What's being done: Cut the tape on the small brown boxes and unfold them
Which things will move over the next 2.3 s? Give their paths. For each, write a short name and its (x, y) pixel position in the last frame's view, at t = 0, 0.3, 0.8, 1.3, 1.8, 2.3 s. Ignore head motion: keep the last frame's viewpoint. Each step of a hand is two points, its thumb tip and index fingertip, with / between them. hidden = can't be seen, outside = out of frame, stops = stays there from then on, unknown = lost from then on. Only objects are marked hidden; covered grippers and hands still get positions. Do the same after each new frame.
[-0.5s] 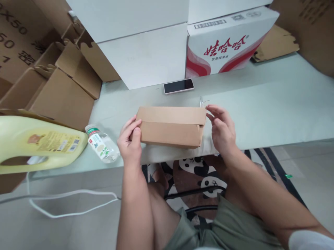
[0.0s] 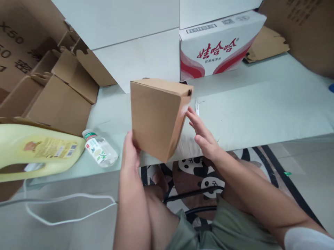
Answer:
small brown cardboard box: (159, 118) (178, 119) (169, 146) (167, 147) (170, 146) (168, 150)
white utility knife: (197, 109) (197, 109) (197, 109) (197, 114) (198, 127) (173, 139)
left hand: (129, 128)/(139, 128) (165, 139)/(166, 146) (143, 134)/(139, 123) (143, 135)/(139, 125) (148, 134)/(145, 124) (149, 134)/(146, 125)
right hand: (194, 136)/(184, 114) (199, 130)/(188, 120) (187, 136)/(179, 137) (200, 123)/(200, 113) (201, 132)/(197, 129) (182, 145)/(171, 143)

